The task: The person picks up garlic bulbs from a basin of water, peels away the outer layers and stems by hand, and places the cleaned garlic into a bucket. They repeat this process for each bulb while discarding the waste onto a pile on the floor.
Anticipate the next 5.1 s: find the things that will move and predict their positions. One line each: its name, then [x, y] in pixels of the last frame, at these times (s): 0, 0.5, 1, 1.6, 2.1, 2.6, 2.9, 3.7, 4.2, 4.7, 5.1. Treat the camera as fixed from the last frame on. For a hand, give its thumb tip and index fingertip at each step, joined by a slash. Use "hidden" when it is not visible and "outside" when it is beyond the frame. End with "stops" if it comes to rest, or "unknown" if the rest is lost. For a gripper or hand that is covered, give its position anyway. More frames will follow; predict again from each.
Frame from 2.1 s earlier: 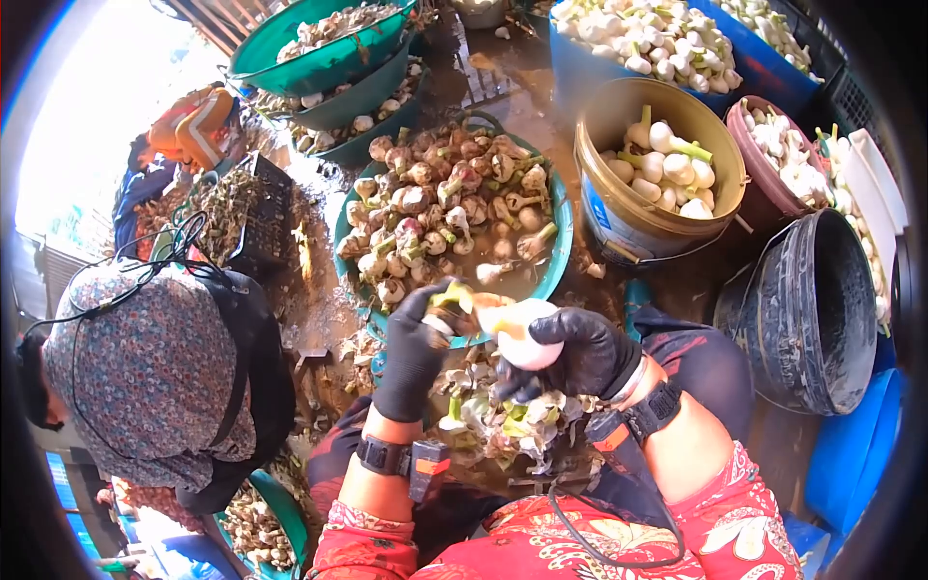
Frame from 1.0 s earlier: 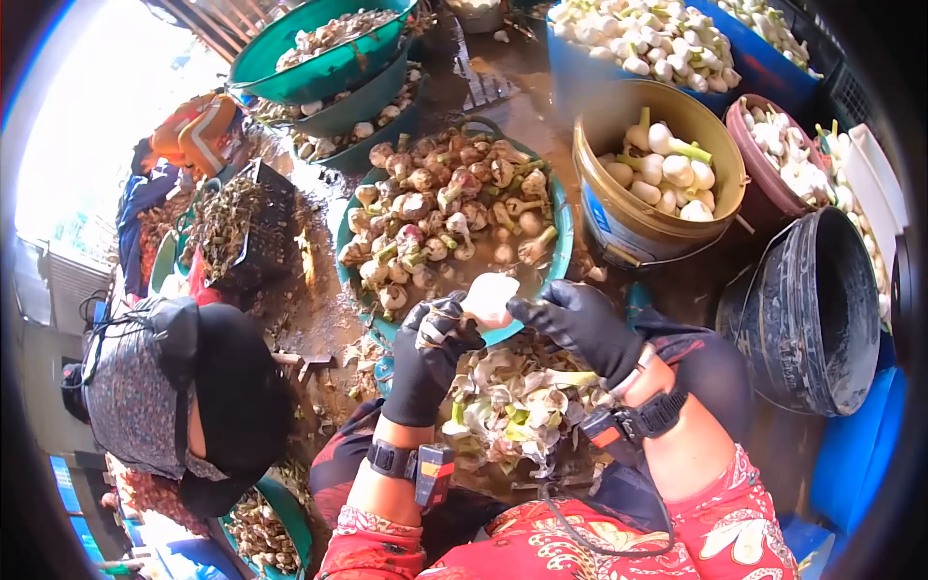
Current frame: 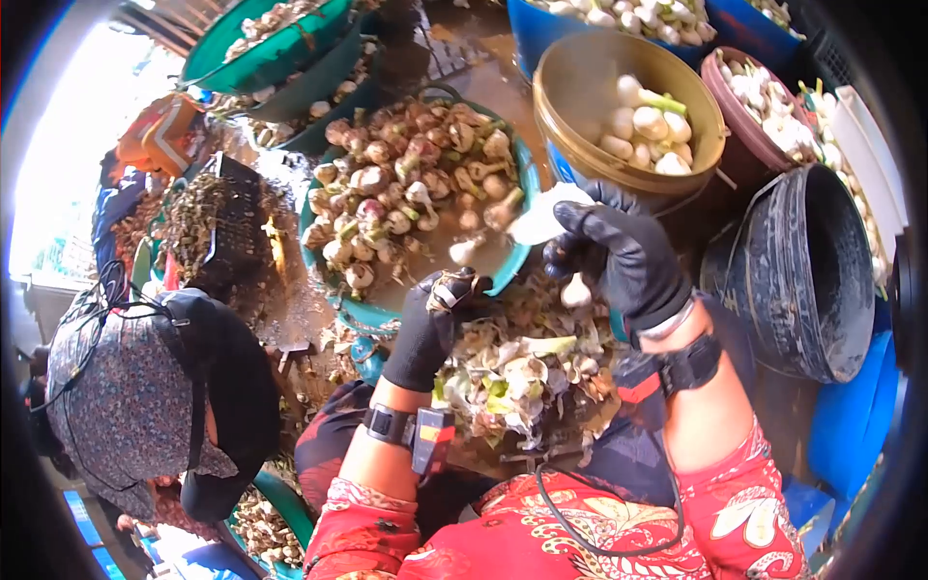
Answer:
large white garlic bulb: [576, 293] [576, 293] [587, 184] [587, 70] hidden hidden hidden hidden hidden hidden hidden
pale pinkish garlic bulb: [463, 252] [463, 252] [463, 252] [463, 252] [468, 263] [476, 278] [458, 285] [467, 336] [458, 304] [427, 230] hidden
left hand: [480, 299]/[483, 287] [540, 295]/[547, 276] [577, 263]/[584, 247] [528, 131]/[518, 114] [469, 267]/[473, 247] [435, 270]/[453, 250] [408, 295]/[420, 269] [414, 319]/[416, 274] [389, 306]/[400, 303] [397, 247]/[393, 217] [430, 240]/[437, 226]
right hand: [579, 219]/[560, 216] [683, 195]/[671, 194] [704, 148]/[692, 150] [707, 159]/[693, 154] [651, 156]/[634, 153] [455, 309]/[462, 238] [443, 321]/[431, 250] [437, 292]/[414, 326] [453, 269]/[433, 259] [490, 330]/[479, 312] [526, 269]/[526, 250]

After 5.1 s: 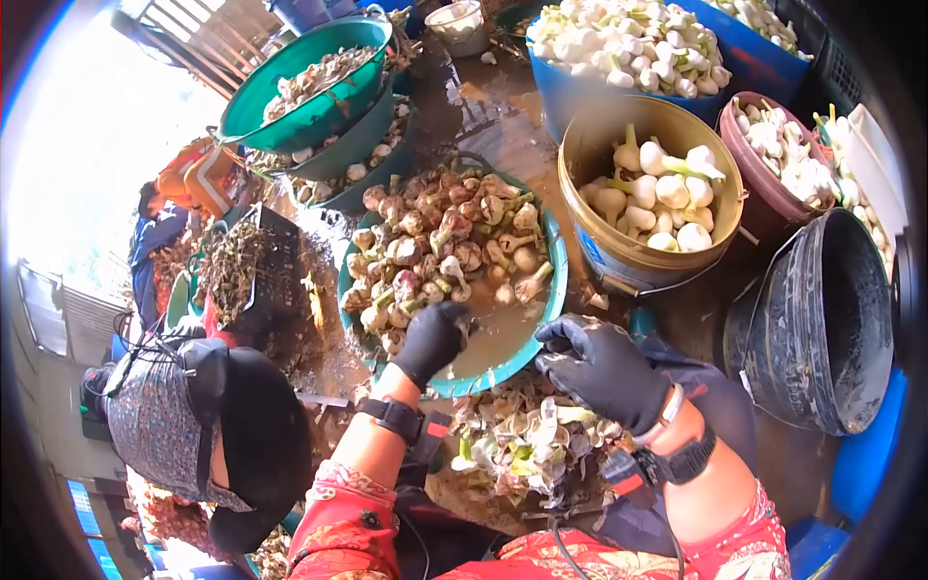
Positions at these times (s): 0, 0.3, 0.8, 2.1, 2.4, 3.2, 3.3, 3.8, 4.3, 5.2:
small garlic bulb with stem: hidden hidden [507, 322] [481, 358] [485, 370] [430, 360] [418, 356] [441, 352] [557, 336] [589, 324]
left hand: [461, 320]/[467, 306] [459, 280]/[470, 264] [491, 335]/[501, 324] [454, 366]/[460, 348] [455, 377]/[458, 358] [389, 355]/[414, 351] [385, 355]/[410, 350] [400, 360]/[419, 348] [459, 342]/[462, 328] [447, 194]/[451, 186]
right hand: [542, 365]/[545, 343] [556, 343]/[557, 320] [512, 347]/[514, 305] [475, 374]/[487, 331] [486, 362]/[476, 363] [543, 316]/[525, 328] [524, 349]/[513, 360] [523, 364]/[520, 359] [540, 349]/[537, 335] [564, 301]/[563, 293]

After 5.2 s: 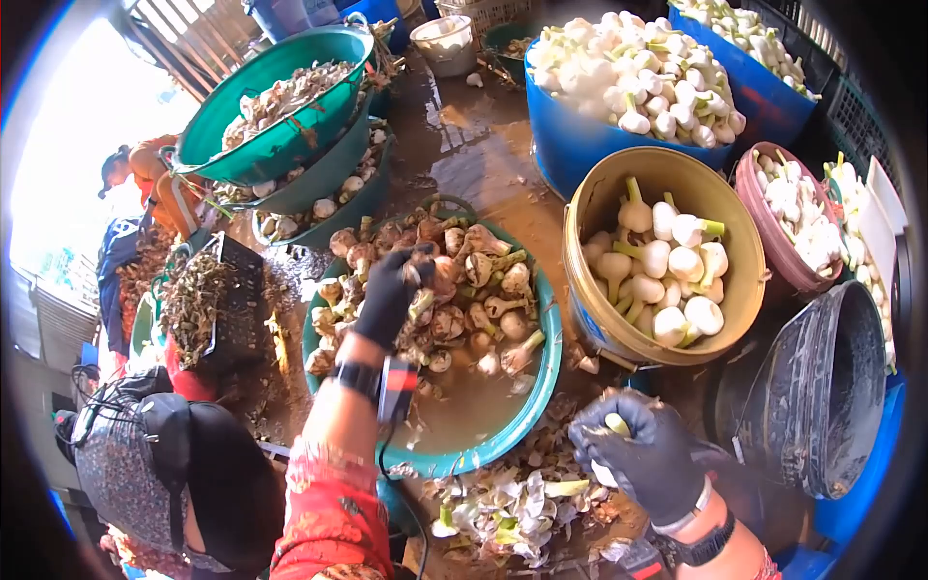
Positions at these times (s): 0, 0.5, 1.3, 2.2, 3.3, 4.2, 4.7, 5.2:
small garlic bulb with stem: [608, 467] [528, 536] [499, 544] [525, 547] [531, 546] [526, 503] [514, 517] [518, 509]
round brown-skinned garlic bulb: [420, 267] [498, 495] [465, 505] [484, 520] [454, 525] [434, 499] [451, 506] [446, 500]
left hand: [430, 264]/[434, 251] [466, 499]/[474, 458] [438, 514]/[441, 484] [458, 533]/[457, 513] [454, 545]/[457, 494] [403, 523]/[416, 465] [464, 532]/[443, 478] [404, 514]/[442, 475]
right hand: [582, 442]/[579, 425] [481, 526]/[499, 463] [465, 523]/[463, 486] [488, 527]/[480, 499] [490, 537]/[483, 502] [480, 525]/[485, 503] [492, 520]/[493, 504] [508, 517]/[510, 499]

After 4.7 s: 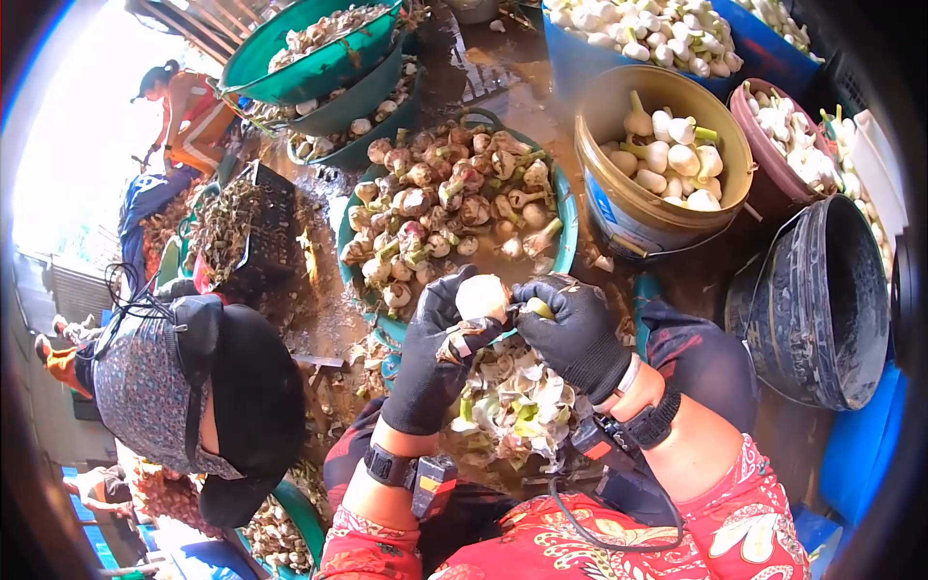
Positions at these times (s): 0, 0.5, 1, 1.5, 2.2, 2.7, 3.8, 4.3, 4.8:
small garlic bulb with stem: [539, 312] [541, 334] [581, 345] [595, 339] [617, 329] hidden hidden hidden hidden
round brown-skinned garlic bulb: [481, 299] [477, 298] [508, 302] [510, 347] [727, 87] hidden hidden hidden hidden
small tan garlic bulb: hidden hidden hidden hidden hidden hidden [509, 256] [451, 310] [431, 317]
left hand: [493, 324]/[474, 277] [437, 305]/[473, 279] [504, 324]/[502, 273] [523, 372]/[498, 308] [615, 173]/[572, 78] [451, 315]/[456, 302] [520, 266]/[517, 236] [462, 333]/[455, 279] [448, 336]/[439, 278]
right hand: [519, 312]/[519, 300] [533, 339]/[533, 327] [552, 316]/[546, 317] [547, 353]/[539, 353] [612, 333]/[613, 302] [869, 253]/[863, 236] [567, 263]/[560, 244] [499, 312]/[495, 314] [450, 316]/[447, 309]

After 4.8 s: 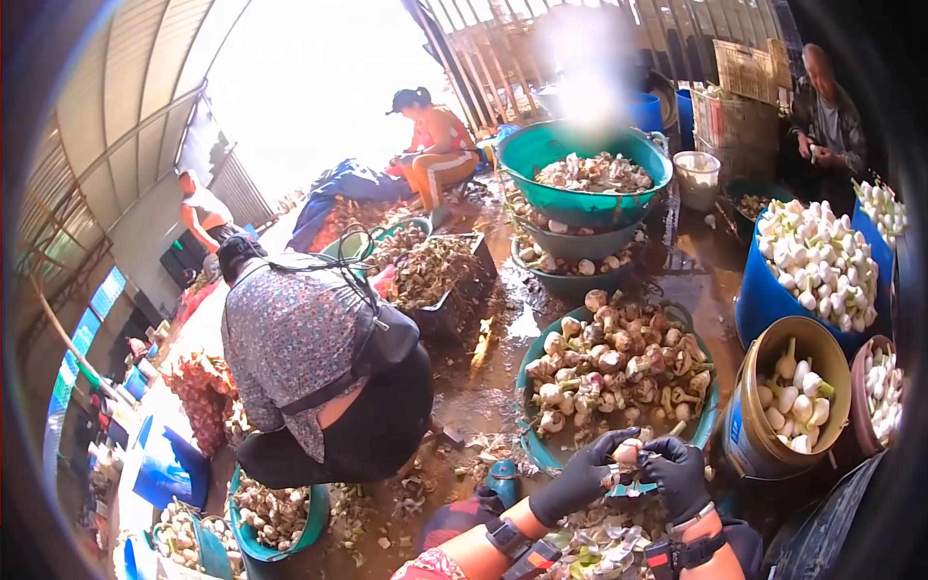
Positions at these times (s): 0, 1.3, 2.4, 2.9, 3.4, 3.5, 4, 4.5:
small tan garlic bulb: [628, 454] [634, 458] [628, 449] [642, 447] [639, 447] [640, 450] [644, 460] [646, 462]
left hand: [635, 470]/[640, 433] [636, 470]/[644, 437] [636, 462]/[641, 431] [640, 449]/[645, 426] [643, 460]/[643, 432] [642, 460]/[643, 431] [646, 473]/[654, 456] [648, 469]/[658, 448]
right hand: [643, 459]/[641, 454] [648, 465]/[646, 455] [658, 454]/[656, 455] [652, 458]/[656, 444] [660, 454]/[653, 452] [658, 457]/[654, 454] [663, 459]/[661, 461] [670, 454]/[671, 456]

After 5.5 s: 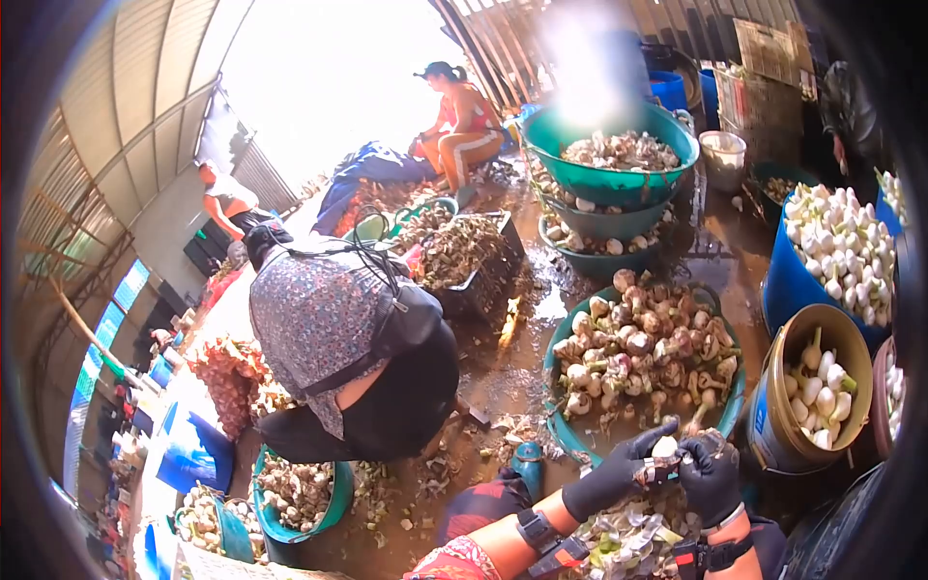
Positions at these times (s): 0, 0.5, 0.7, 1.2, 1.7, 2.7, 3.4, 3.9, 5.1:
slim garlic bulb with green stem: hidden hidden hidden hidden hidden hidden [688, 457] [678, 438] [676, 451]
left hand: [669, 464]/[677, 423] [664, 459]/[672, 427] [667, 458]/[676, 426] [662, 438]/[671, 414] [661, 452]/[672, 421] [659, 424]/[659, 423] [667, 450]/[674, 436] [664, 429]/[667, 423] [651, 442]/[659, 431]
right hand: [683, 466]/[682, 459] [690, 454]/[692, 450] [689, 447]/[688, 447] [711, 458]/[702, 451] [841, 450]/[845, 430] [759, 439]/[763, 425] [676, 478]/[682, 443] [663, 457]/[686, 416] [693, 436]/[676, 438]

